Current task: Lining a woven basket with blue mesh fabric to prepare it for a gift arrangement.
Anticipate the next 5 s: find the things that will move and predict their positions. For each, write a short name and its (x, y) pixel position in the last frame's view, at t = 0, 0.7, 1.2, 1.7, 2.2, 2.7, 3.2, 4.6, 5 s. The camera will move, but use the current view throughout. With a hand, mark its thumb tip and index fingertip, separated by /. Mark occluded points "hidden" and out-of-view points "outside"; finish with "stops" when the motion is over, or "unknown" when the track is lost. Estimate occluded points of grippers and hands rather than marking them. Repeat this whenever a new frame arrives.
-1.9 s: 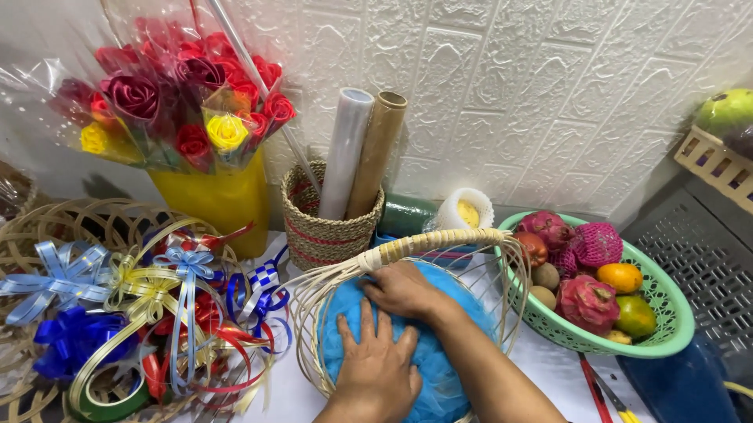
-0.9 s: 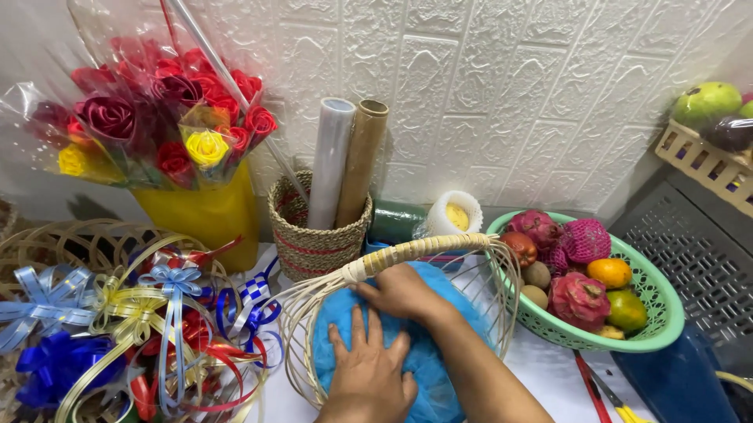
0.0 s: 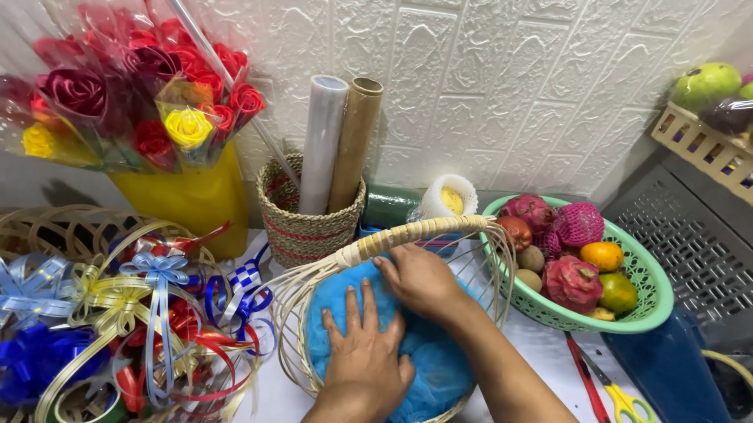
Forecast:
left hand: (406, 362)/(399, 313) (396, 342)/(391, 289) (403, 350)/(392, 291) stops
right hand: (379, 262)/(390, 267) (400, 290)/(398, 269) (412, 347)/(434, 292) (431, 300)/(453, 274) (418, 309)/(438, 277) (400, 294)/(433, 277) (403, 296)/(433, 272) (390, 274)/(407, 269) (396, 270)/(410, 259)

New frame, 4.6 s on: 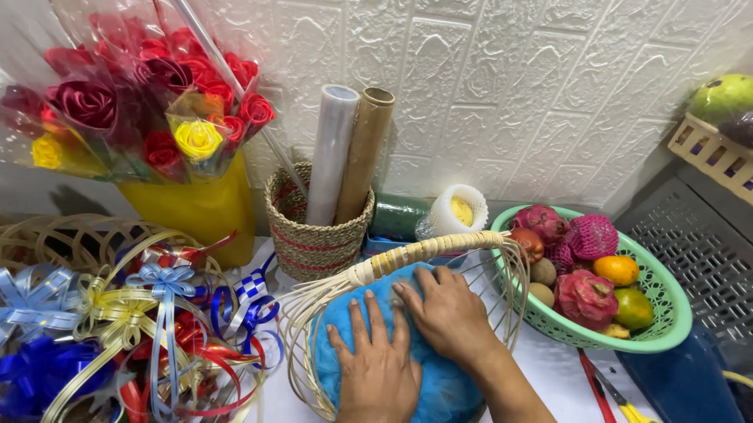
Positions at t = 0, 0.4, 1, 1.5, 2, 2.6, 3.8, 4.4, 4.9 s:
blue mesh fabric: (400, 350) (402, 352) (405, 354) (408, 358) (416, 368) (400, 357) (399, 367) (397, 355) (395, 354)
left hand: (409, 361)/(397, 305) (412, 358)/(400, 302) (413, 356)/(388, 292) outside/(406, 400) (251, 409)/(248, 362) (283, 361)/(292, 341) (384, 380)/(383, 335) (392, 354)/(376, 322) (383, 355)/(386, 318)
right hand: (399, 287)/(416, 281) (405, 282)/(419, 270) (402, 331)/(396, 294) (416, 332)/(409, 287) (585, 342)/(558, 314) (524, 335)/(493, 306) (392, 361)/(380, 339) (402, 381)/(389, 317) (413, 331)/(401, 285)

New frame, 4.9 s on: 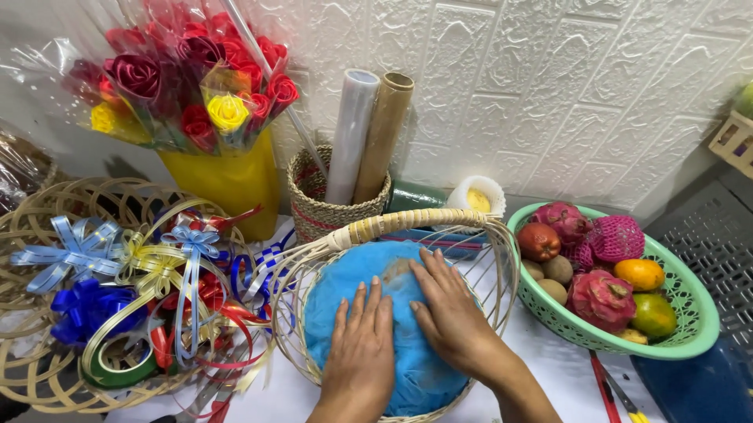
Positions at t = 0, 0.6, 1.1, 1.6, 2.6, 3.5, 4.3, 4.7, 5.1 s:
left hand: (381, 329)/(388, 295) (390, 326)/(389, 289) (348, 406)/(358, 376) (312, 404)/(285, 365) (288, 384)/(299, 356) (253, 311)/(297, 315) (418, 340)/(370, 277) (408, 340)/(371, 278) (405, 338)/(364, 277)
right hand: (411, 308)/(403, 263) (404, 298)/(383, 262) (424, 292)/(407, 257) (362, 406)/(362, 405) (351, 386)/(331, 370) (323, 318)/(323, 287) (342, 297)/(326, 277) (366, 271)/(360, 247) (362, 264)/(363, 265)

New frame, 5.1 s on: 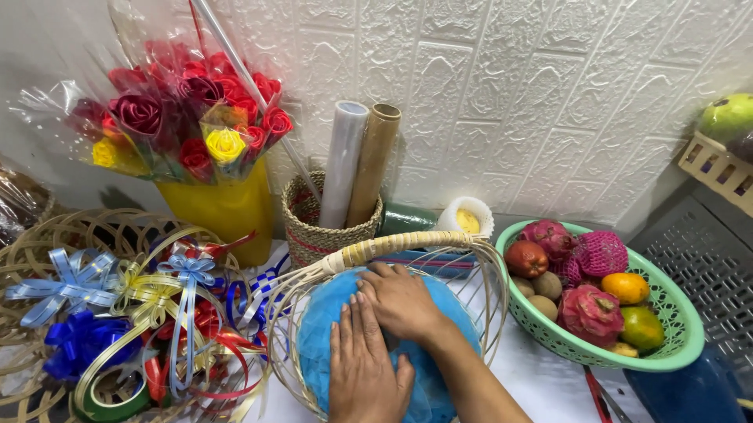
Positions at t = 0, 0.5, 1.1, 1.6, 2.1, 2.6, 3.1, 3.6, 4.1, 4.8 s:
left hand: (405, 358)/(363, 298) (404, 360)/(367, 305) (410, 365)/(379, 311) (406, 365)/(376, 312) (407, 364)/(375, 310) (408, 359)/(379, 300) (406, 354)/(379, 299) (418, 376)/(384, 304) (409, 385)/(387, 303) (424, 376)/(388, 303)
right hand: (361, 285)/(361, 285) (368, 286)/(369, 271) (339, 311)/(327, 303) (349, 280)/(351, 283) (374, 291)/(389, 278) (389, 283)/(403, 269) (391, 316)/(412, 281) (402, 310)/(417, 281) (392, 325)/(414, 278) (409, 311)/(424, 284)

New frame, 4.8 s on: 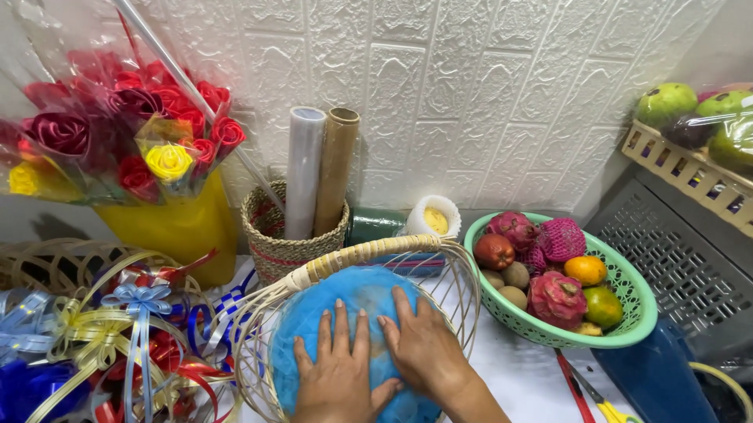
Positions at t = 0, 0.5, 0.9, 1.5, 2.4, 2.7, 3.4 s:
left hand: (403, 384)/(361, 313) (396, 392)/(359, 320) (402, 388)/(359, 320) (401, 386)/(359, 317) (392, 368)/(361, 311) stops
right hand: (383, 319)/(396, 289) (318, 317)/(323, 300) (319, 297)/(332, 303) (338, 282)/(342, 280) (366, 304)/(374, 281) (366, 301)/(379, 277) (371, 325)/(385, 290)

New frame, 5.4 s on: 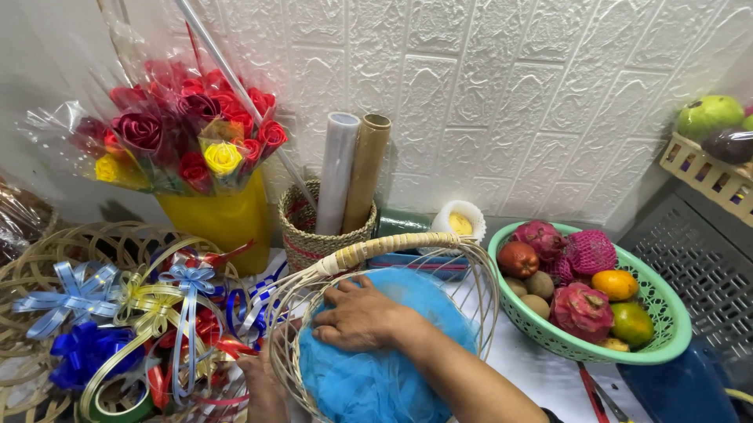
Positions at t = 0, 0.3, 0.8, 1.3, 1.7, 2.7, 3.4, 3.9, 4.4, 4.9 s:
right hand: (313, 334)/(316, 333) (315, 325)/(315, 324) (334, 308)/(326, 301) (322, 299)/(343, 290) (330, 290)/(340, 286) (371, 291)/(397, 279) (387, 276)/(401, 287) (382, 286)/(402, 297) (392, 283)/(408, 302) (415, 311)/(401, 289)

